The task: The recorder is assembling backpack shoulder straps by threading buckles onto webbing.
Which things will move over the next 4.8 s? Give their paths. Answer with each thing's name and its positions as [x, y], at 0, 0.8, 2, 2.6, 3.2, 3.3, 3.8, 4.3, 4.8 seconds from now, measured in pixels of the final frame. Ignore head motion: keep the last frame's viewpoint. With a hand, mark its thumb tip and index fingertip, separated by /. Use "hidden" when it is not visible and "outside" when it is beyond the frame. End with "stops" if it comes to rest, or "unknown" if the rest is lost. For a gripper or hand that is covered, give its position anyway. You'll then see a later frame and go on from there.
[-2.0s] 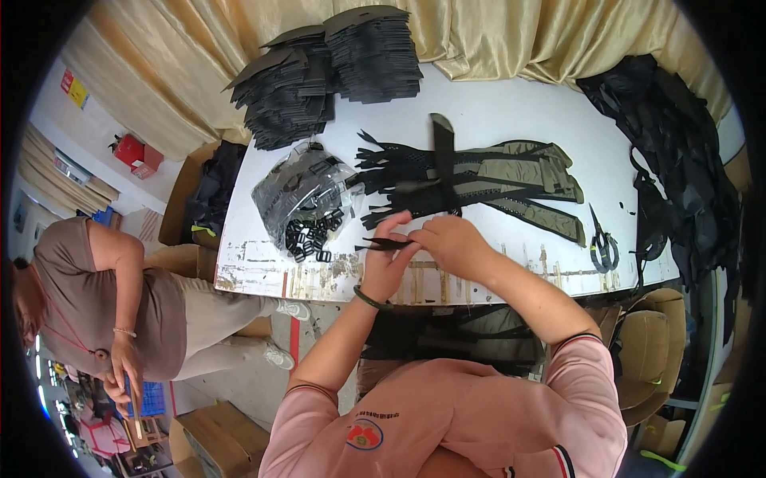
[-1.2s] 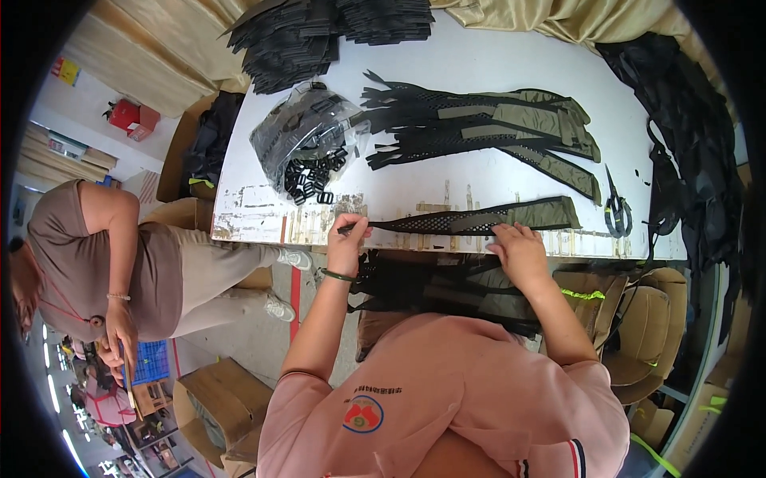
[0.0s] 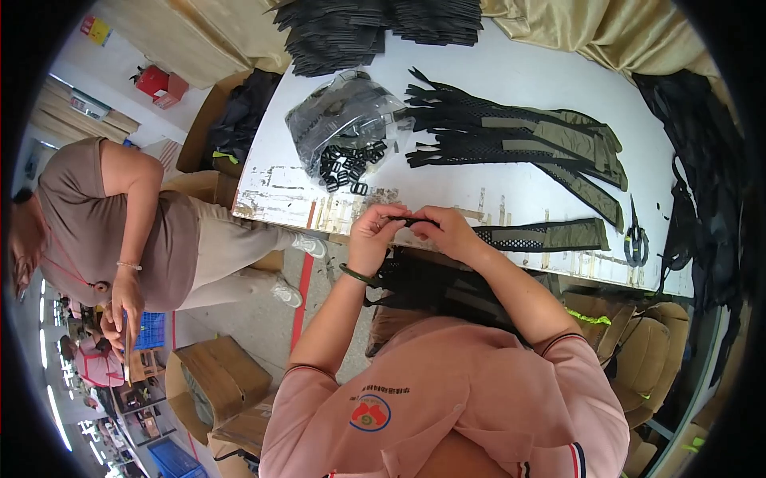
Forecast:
olive and black mesh shoulder strap: [505, 238] [512, 241] [533, 246] [534, 246] [536, 247] [537, 247] [530, 231] stops
black plastic buckle: [359, 189] [359, 189] [436, 227] [441, 230] [445, 233] [447, 233] [461, 230] [459, 239] [467, 234]
left hand: [402, 224]/[401, 213] [381, 205]/[378, 206] [426, 217]/[435, 222] [433, 220]/[442, 228] [442, 217]/[442, 227] [447, 217]/[445, 224] [456, 224]/[451, 222] [463, 254]/[462, 235] [469, 260]/[469, 231]
right hand: [417, 233]/[414, 225] [420, 227]/[419, 220] [450, 237]/[443, 232] [454, 237]/[451, 231] [458, 238]/[452, 229] [462, 235]/[455, 227] [460, 243]/[472, 228] [465, 246]/[475, 240] [468, 241]/[488, 236]

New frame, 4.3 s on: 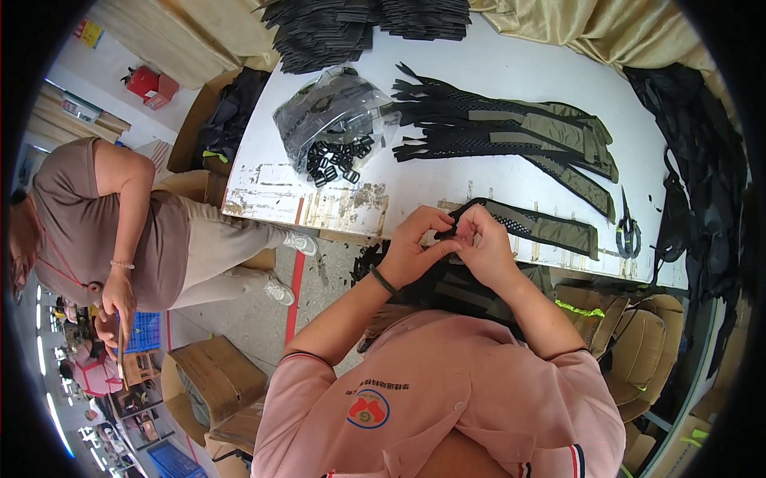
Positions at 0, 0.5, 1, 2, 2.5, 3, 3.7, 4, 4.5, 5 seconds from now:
olive and black mesh shoulder strap: [519, 222] [525, 223] [537, 228] hidden hidden hidden hidden hidden hidden hidden
olive and black mesh shoulder strap: hidden hidden hidden [493, 200] [504, 223] [505, 219] [517, 230] [517, 233] [522, 231] [536, 237]
black plastic buckle: [448, 232] [456, 227] [464, 239] hidden hidden hidden hidden hidden hidden hidden
black plastic buckle: hidden hidden [351, 176] [351, 176] [351, 176] [351, 176] [351, 176] [351, 176] [353, 177] [422, 220]
left hand: [452, 248]/[450, 228] [458, 253]/[457, 223] [459, 259]/[464, 240] [421, 175]/[439, 177] [454, 209]/[458, 214] [402, 193]/[401, 191] [416, 225]/[416, 219] [422, 223]/[420, 219] [365, 182]/[346, 177] [426, 228]/[430, 221]
right hand: [454, 240]/[464, 233] [457, 234]/[477, 229] [468, 213]/[462, 215] [527, 222]/[511, 208] [552, 252]/[537, 240] [563, 252]/[556, 242] [446, 228]/[443, 225] [434, 228]/[429, 219] [434, 232]/[428, 226] [451, 225]/[446, 225]

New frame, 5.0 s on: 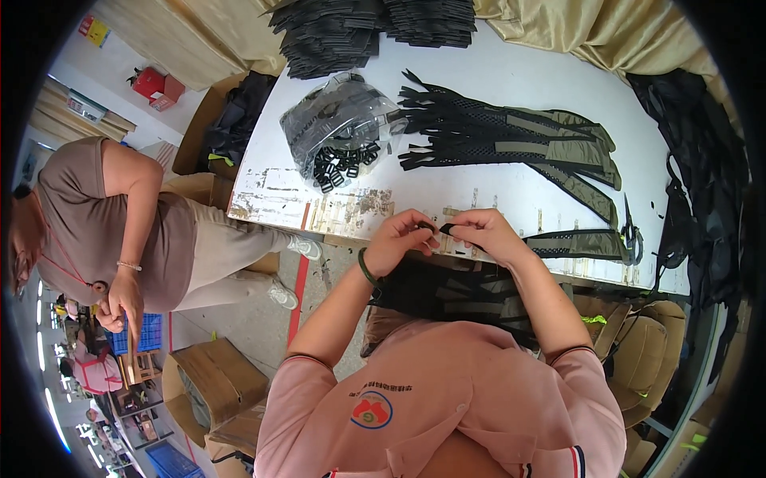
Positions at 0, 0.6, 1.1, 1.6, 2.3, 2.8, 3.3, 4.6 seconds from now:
olive and black mesh shoulder strap: hidden hidden hidden hidden hidden hidden [511, 152] [545, 230]
black plastic buckle: [426, 227] [447, 242] [445, 226] [459, 225] [466, 239] [465, 246] hidden hidden
left hand: [430, 235]/[434, 228] [445, 242]/[452, 229] [442, 231]/[447, 220] [454, 224]/[452, 224] [467, 250]/[467, 235] [455, 278]/[456, 260] [393, 247]/[379, 235] [451, 233]/[447, 228]
right hand: [455, 232]/[450, 231] [460, 248]/[453, 245] [460, 243]/[454, 234] [468, 245]/[470, 231] [476, 235]/[483, 231] [482, 229]/[478, 237] [491, 156]/[490, 147] [484, 229]/[474, 204]

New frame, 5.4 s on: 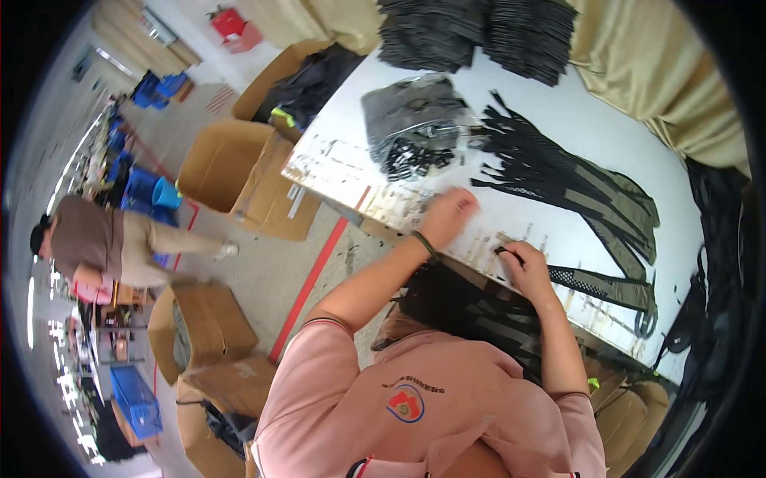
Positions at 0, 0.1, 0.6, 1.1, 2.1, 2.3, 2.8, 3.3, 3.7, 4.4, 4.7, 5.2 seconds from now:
olive and black mesh shoulder strap: [572, 278] [573, 280] [575, 281] [575, 280] [580, 294] [579, 294] [580, 293] [582, 286] [576, 283] [577, 284] [579, 286] [521, 320]
black plastic buckle: hidden hidden hidden [424, 184] [504, 258] [504, 259] [508, 258] [517, 253] [522, 261] [522, 269] [517, 283] hidden
left hand: [474, 211]/[472, 205] [442, 178]/[443, 162] [441, 204]/[442, 192] [432, 194]/[424, 178] [501, 256]/[509, 247] [500, 257]/[509, 248] [504, 256]/[511, 250] [512, 249]/[510, 252] [517, 262]/[516, 255] [514, 278]/[521, 269] [513, 297]/[519, 285] [422, 279]/[413, 269]
right hand: [506, 256]/[507, 252] [505, 258]/[507, 254] [507, 258]/[507, 254] [505, 258]/[506, 253] [513, 267]/[508, 267] [510, 270]/[506, 268] [517, 268]/[516, 256] [524, 269]/[524, 264] [519, 271]/[533, 266] [531, 267]/[524, 264] [530, 272]/[523, 276] [603, 206]/[601, 183]

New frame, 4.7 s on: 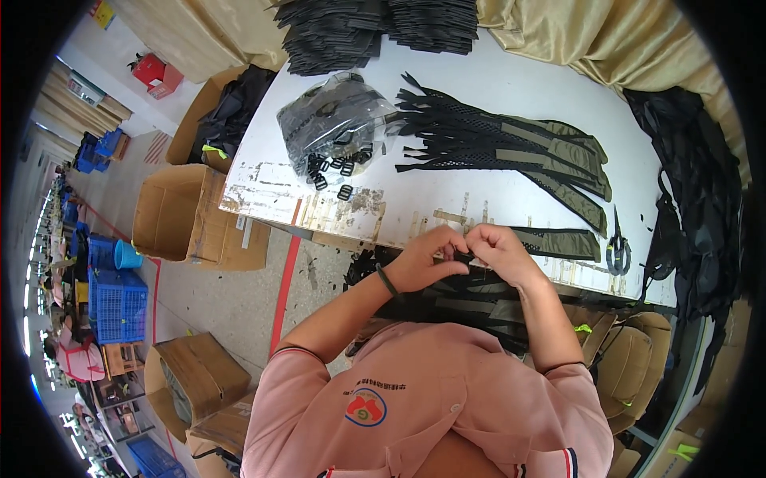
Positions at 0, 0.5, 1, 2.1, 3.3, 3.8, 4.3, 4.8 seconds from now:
olive and black mesh shoulder strap: [533, 241] [482, 291] hidden hidden hidden hidden hidden hidden
olive and black mesh shoulder strap: hidden [518, 145] [507, 215] [515, 249] [524, 255] stops
black plastic buckle: [345, 192] [345, 192] [345, 192] [340, 192] [418, 226] [429, 230] [430, 231] [434, 226]
left hand: [461, 270]/[463, 257] [370, 276]/[359, 268] [439, 192]/[455, 194] [349, 193]/[336, 185] [412, 218]/[418, 223] [422, 221]/[430, 225] [428, 223]/[434, 230] [434, 218]/[434, 226]
right hand: [472, 241]/[466, 248] [539, 157]/[531, 134] [536, 234]/[523, 219] [430, 236]/[425, 230] [440, 231]/[434, 231] [442, 236]/[440, 237] [446, 236]/[445, 232] [448, 237]/[446, 230]

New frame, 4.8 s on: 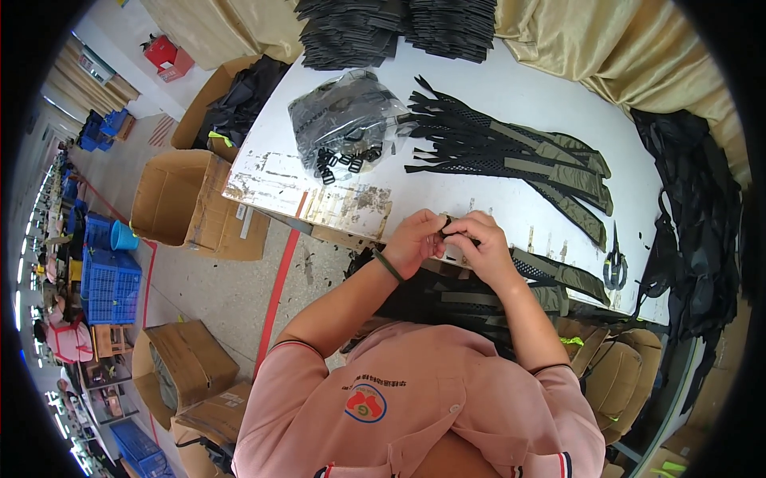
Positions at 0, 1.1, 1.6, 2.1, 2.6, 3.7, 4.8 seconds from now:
olive and black mesh shoulder strap: [528, 263] [535, 263] [543, 270] [520, 271] hidden hidden hidden
olive and black mesh shoulder strap: hidden hidden hidden hidden [525, 165] [523, 167] [508, 248]
black plastic buckle: [444, 227] [461, 236] [470, 240] [442, 241] hidden hidden hidden
left hand: [441, 220]/[441, 228] [457, 251]/[461, 238] [459, 250]/[463, 241] [433, 250]/[436, 239] [367, 268]/[371, 252] outside [423, 227]/[430, 200]
right hand: [455, 239]/[453, 232] [472, 227]/[467, 228] [473, 221]/[467, 226] [488, 227]/[486, 225] [471, 318]/[477, 311] [529, 167]/[532, 154] [537, 249]/[537, 251]

